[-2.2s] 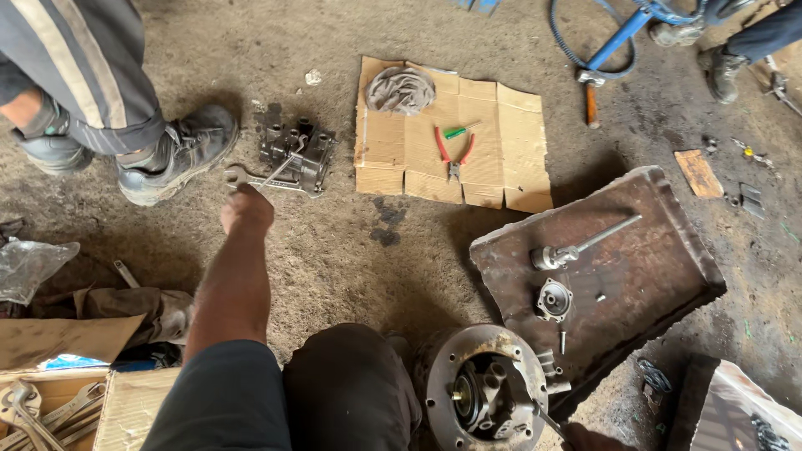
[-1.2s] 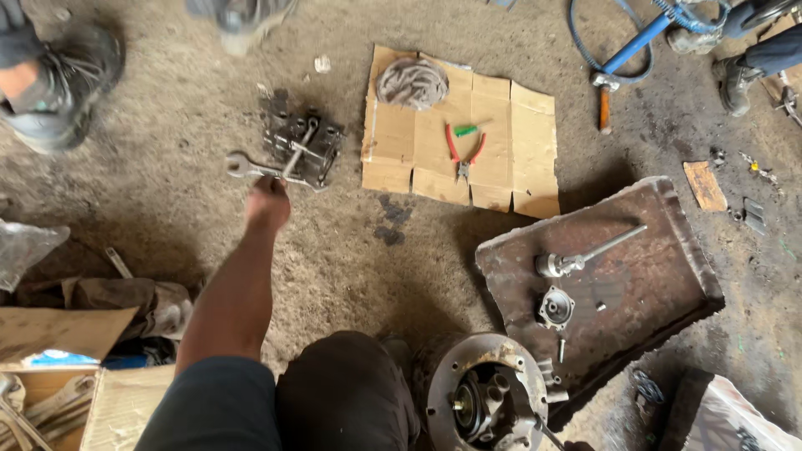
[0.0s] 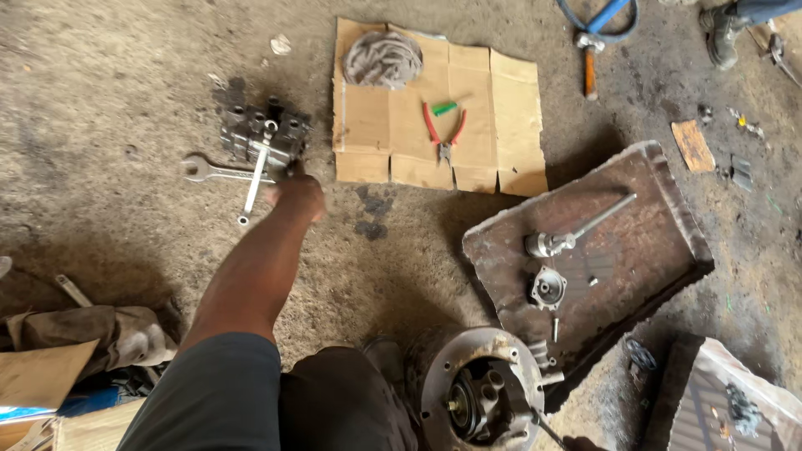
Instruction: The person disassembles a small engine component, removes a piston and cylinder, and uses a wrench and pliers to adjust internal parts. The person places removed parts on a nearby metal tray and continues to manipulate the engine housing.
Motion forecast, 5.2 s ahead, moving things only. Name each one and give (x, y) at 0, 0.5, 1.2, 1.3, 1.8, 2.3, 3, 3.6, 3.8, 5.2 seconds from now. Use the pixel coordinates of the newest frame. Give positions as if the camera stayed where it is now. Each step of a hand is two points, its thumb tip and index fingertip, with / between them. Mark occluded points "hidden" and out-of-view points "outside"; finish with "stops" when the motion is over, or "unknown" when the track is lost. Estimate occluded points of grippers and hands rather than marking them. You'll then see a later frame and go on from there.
dark metal valve block: (264, 135) (271, 151) (259, 157) stops
small combination wrench: hidden hidden (283, 206) (283, 207) (334, 236) (440, 296) (488, 397) (507, 450) (512, 436) (490, 401)
slim steel wrench: (553, 433) (553, 440) (554, 441) (554, 439) (548, 442) outside stops
left hand: (308, 206)/(309, 180) (272, 217)/(277, 192) (284, 233)/(285, 210) (286, 231)/(292, 206) (292, 241)/(288, 235) (427, 318)/(417, 302) (494, 417)/(487, 404) outside/(509, 444) (521, 450)/(511, 434) (499, 408)/(491, 401)
right hand: outside/(541, 437) outside/(540, 438) outside/(565, 441) outside/(564, 439) outside outside outside stops

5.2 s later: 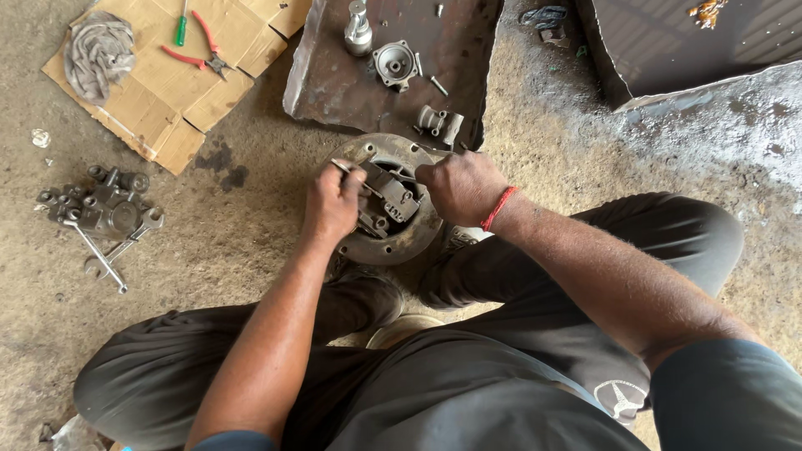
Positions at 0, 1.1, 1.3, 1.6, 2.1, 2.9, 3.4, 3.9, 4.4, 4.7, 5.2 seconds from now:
small combination wrench: (356, 178) (352, 156) (352, 156) (353, 155) (350, 151) (407, 217) (409, 218) (413, 215) (404, 216) stops
slim steel wrench: (415, 179) (422, 193) (429, 188) (438, 183) (453, 190) (392, 153) (381, 147) (393, 150) (420, 197) (415, 199) (427, 200)
left hand: (362, 175)/(362, 178) (360, 147)/(355, 165) (361, 145)/(358, 164) (363, 142)/(361, 164) (356, 143)/(355, 152) (405, 215)/(396, 202) (404, 219)/(406, 204) (400, 213)/(406, 203) (386, 208)/(387, 176) (391, 198)/(387, 173) (395, 185)/(385, 167)
right hand: (438, 187)/(429, 180) (434, 217)/(442, 202) (445, 209)/(449, 197) (465, 199)/(467, 194) (479, 202)/(476, 198) (361, 117)/(370, 111) (322, 99)/(334, 96) (380, 151)/(384, 145) (423, 223)/(415, 205) (418, 222)/(405, 206) (455, 232)/(440, 231)

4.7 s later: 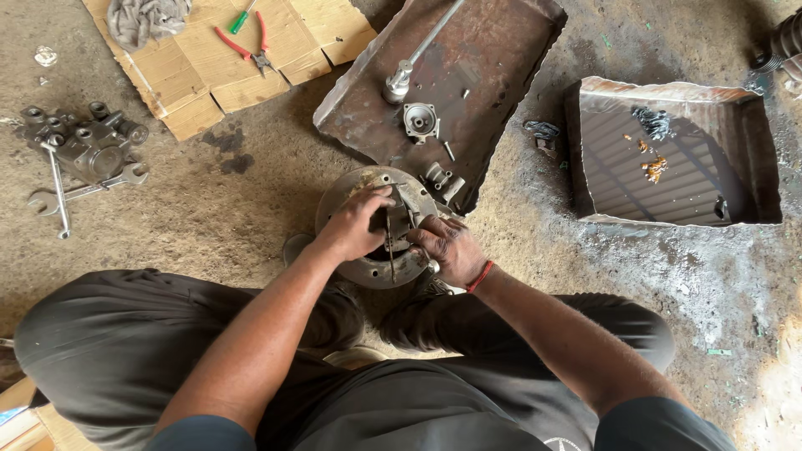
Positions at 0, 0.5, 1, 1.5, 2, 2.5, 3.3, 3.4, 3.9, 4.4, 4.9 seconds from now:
slim steel wrench: (417, 233) (417, 240) (451, 197) (417, 173) (418, 175) (430, 247) (419, 173) (416, 174) (428, 245) (532, 186) (651, 206)
left hand: (387, 228)/(390, 205) (396, 217)/(391, 199) (399, 219)/(393, 205) (403, 219)/(396, 204) (404, 217)/(397, 203) (405, 215)/(397, 204) (406, 214)/(398, 203) (406, 215)/(398, 204) (406, 212)/(397, 204) (398, 211)/(392, 202) (400, 209)/(396, 197)
right hand: (413, 254)/(408, 237) (433, 277)/(419, 272) (459, 175)/(454, 192) (402, 131)/(407, 157) (404, 151)/(411, 165) (444, 281)/(428, 276) (404, 134)/(404, 158) (398, 140)/(403, 165) (439, 267)/(430, 268) (530, 193)/(529, 183) (638, 205)/(636, 211)

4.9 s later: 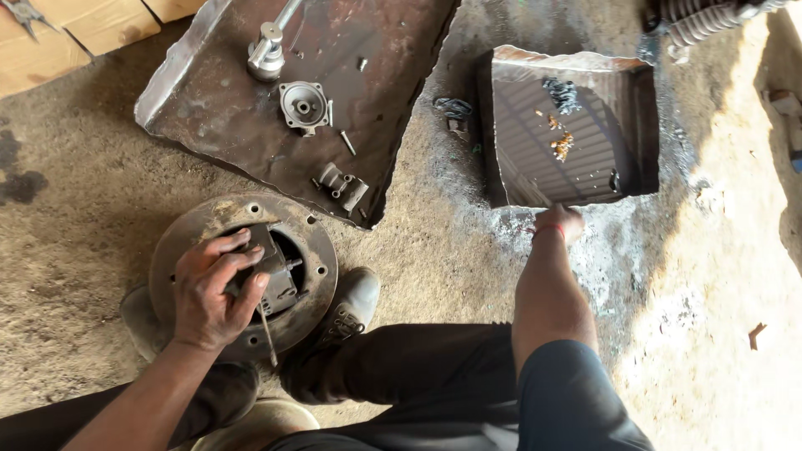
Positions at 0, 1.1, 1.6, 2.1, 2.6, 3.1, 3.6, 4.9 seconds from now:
small combination wrench: (266, 328) (273, 329) stops
steel combination wrench: hidden (458, 206) (364, 262) (340, 281) (331, 289) (315, 276) (354, 231) (313, 315)
right hand: (546, 206)/(545, 212) (500, 218)/(487, 213) (407, 264)/(395, 256) (386, 281)/(376, 272) (375, 282)/(357, 274) (317, 259)/(318, 259) (332, 238)/(326, 236) (294, 307)/(294, 306)

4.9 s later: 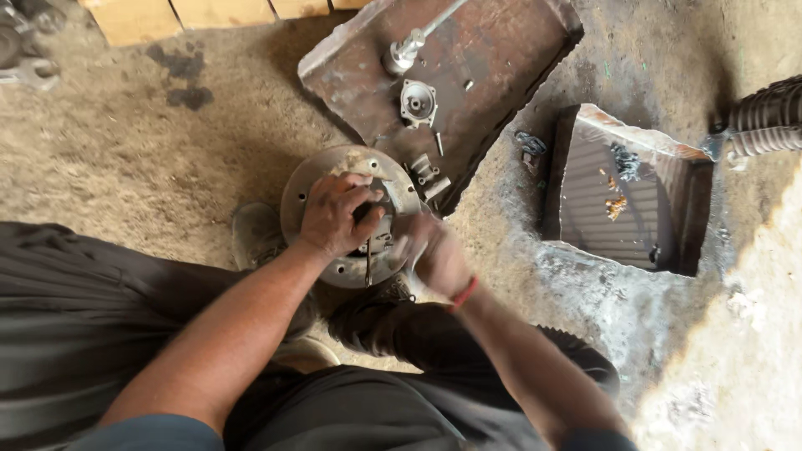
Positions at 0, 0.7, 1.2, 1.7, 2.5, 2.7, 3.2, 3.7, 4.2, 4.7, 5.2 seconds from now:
steel combination wrench: (411, 251) (430, 172) (403, 183) (396, 258) (419, 171) (409, 176) (403, 265) (450, 202) (408, 183) (402, 185) (401, 261)
right hand: (399, 239)/(398, 239) (451, 133)/(430, 148) (405, 141)/(395, 166) (401, 280)/(392, 283) (428, 132)/(420, 150) (414, 133)/(410, 150) (396, 264)/(393, 264) (467, 182)/(443, 194) (413, 137)/(404, 158) (397, 143)/(394, 165) (397, 277)/(392, 275)

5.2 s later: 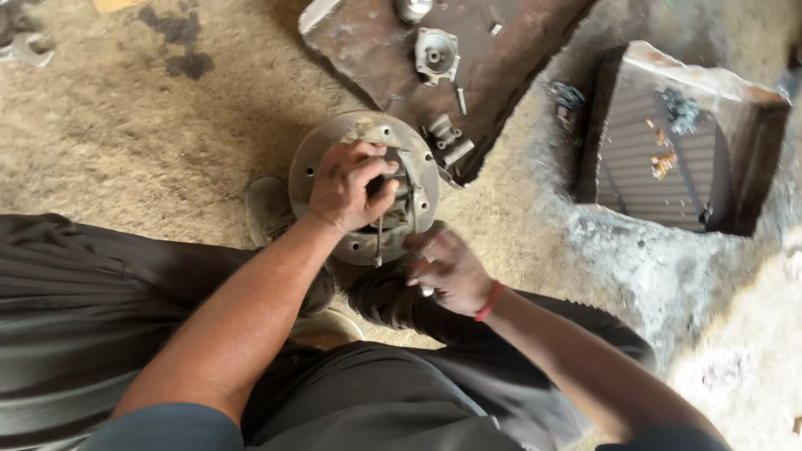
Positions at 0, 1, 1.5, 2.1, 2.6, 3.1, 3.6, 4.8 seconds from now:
steel combination wrench: (417, 238) (427, 142) (434, 161) (509, 146) (675, 202) hidden hidden hidden
steel combination wrench: hidden hidden hidden hidden hidden (661, 167) (597, 155) (450, 194)
right hand: (414, 256)/(408, 254) (432, 88)/(421, 111) (443, 118)/(439, 131) (533, 129)/(516, 133) (641, 180)/(647, 170) (679, 167)/(673, 159) (634, 148)/(615, 148) (464, 185)/(453, 182)

